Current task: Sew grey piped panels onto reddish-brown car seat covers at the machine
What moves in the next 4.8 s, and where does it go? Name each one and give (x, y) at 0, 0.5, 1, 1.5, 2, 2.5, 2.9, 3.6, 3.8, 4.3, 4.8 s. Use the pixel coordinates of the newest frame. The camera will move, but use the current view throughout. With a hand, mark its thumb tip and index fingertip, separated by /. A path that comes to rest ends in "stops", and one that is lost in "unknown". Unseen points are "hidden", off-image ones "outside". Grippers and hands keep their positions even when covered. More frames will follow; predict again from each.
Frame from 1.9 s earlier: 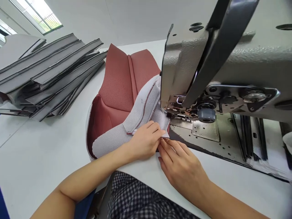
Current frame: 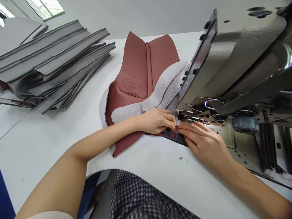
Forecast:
reddish-brown seat cover with grey backing: (141, 91) (145, 88) (146, 83) (146, 83) (145, 84) (145, 85) (145, 84) (144, 85) (143, 87) (127, 104) (123, 118)
left hand: (169, 126)/(174, 133) (169, 117)/(175, 128) (171, 111)/(177, 119) (170, 114)/(176, 121) (170, 112)/(176, 117) (171, 113)/(176, 118) (171, 112)/(177, 117) (170, 113)/(176, 117) (167, 118)/(174, 123) (165, 137)/(172, 137) (170, 141)/(176, 129)
right hand: (186, 132)/(175, 131) (190, 132)/(176, 124) (189, 131)/(178, 125) (188, 132)/(179, 126) (189, 132)/(180, 127) (189, 132)/(179, 127) (187, 132)/(178, 128) (188, 132)/(179, 128) (190, 132)/(182, 127) unknown

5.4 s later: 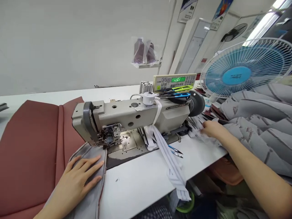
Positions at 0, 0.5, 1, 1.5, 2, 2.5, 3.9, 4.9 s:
reddish-brown seat cover with grey backing: (48, 167) (47, 169) (35, 204) (36, 201) outside outside (37, 209) (44, 202)
short white strip with black edge: hidden hidden hidden (102, 166) (100, 173) (101, 174) (100, 174) (103, 168)
left hand: (99, 176)/(105, 162) (99, 176)/(104, 164) (101, 195)/(103, 171) (101, 207)/(96, 173) outside/(95, 186) (95, 200)/(98, 183) (100, 174)/(103, 159) (103, 164)/(106, 155)
right hand: (198, 122)/(201, 126) (213, 110)/(211, 113) unknown

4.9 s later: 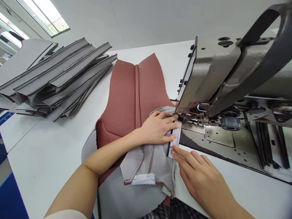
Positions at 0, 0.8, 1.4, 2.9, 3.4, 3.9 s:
reddish-brown seat cover with grey backing: (131, 131) (137, 120) (141, 109) hidden hidden outside
short white strip with black edge: (175, 137) (177, 126) (178, 121) hidden hidden hidden
left hand: (175, 134)/(179, 127) (171, 140)/(174, 136) (174, 123)/(177, 122) unknown
right hand: (182, 163)/(172, 152) (188, 144)/(177, 137) (187, 138)/(176, 130) unknown

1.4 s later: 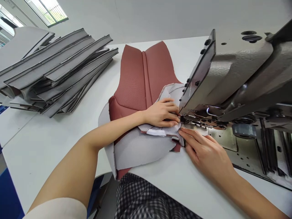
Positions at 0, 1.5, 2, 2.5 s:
reddish-brown seat cover with grey backing: (142, 108) hidden hidden outside

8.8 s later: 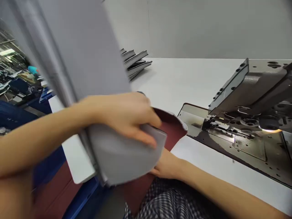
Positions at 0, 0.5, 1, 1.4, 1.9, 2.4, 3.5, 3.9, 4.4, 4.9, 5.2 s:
grey piped panel: (94, 91) (144, 121) (150, 119) (160, 117) (163, 115) (166, 113) (167, 111) (166, 111) (166, 111) (168, 112) (174, 110)
reddish-brown fabric side piece: (153, 164) (158, 166) (163, 163) (173, 162) (173, 161) (175, 156) (178, 157) (182, 158) (184, 160) (184, 163) (185, 159)
left hand: (162, 146)/(151, 136) (178, 125)/(177, 124) (189, 120)/(184, 119) (201, 130)/(199, 126) (199, 135)/(206, 131) (198, 134)/(206, 131) (202, 131)/(206, 130) (204, 130)/(207, 128) (206, 129)/(209, 127) (192, 142)/(208, 131) (189, 132)/(201, 132)
right hand: (144, 168)/(137, 156) (169, 147)/(168, 132) (178, 142)/(175, 139) (193, 148)/(185, 151) (186, 151)/(178, 145) (185, 150)/(179, 144) (195, 148)/(183, 142) (201, 147)/(188, 144) (203, 147)/(187, 141) (198, 153)/(186, 142) (197, 158)/(187, 146)

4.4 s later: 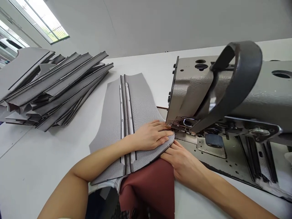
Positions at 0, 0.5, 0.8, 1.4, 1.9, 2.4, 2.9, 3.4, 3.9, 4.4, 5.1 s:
grey piped panel: (128, 125) (128, 127) (134, 123) (132, 127) (132, 132) (133, 137) (131, 141) (134, 137) (134, 129) (133, 128) (135, 121)
reddish-brown fabric side piece: (150, 187) (150, 189) (152, 183) (164, 191) (167, 193) (168, 201) outside (159, 209) (168, 160) (169, 158) (173, 150)
left hand: (168, 138)/(173, 133) (156, 160)/(170, 141) (150, 150)/(164, 144) (162, 146)/(165, 143) (166, 146)/(166, 146) (174, 144)/(173, 143) (164, 155)/(169, 152) (167, 148)/(171, 146) (160, 143)/(170, 145) (160, 143)/(170, 150) (161, 132)/(172, 136)
right hand: (169, 160)/(154, 157) (165, 168)/(152, 158) (165, 176)/(154, 163) (173, 162)/(161, 152) (170, 163)/(162, 152) (166, 175)/(160, 161) (152, 189)/(147, 180) (152, 177)/(145, 173) (151, 190)/(143, 177) (150, 188)/(140, 174) (154, 176)/(149, 169)

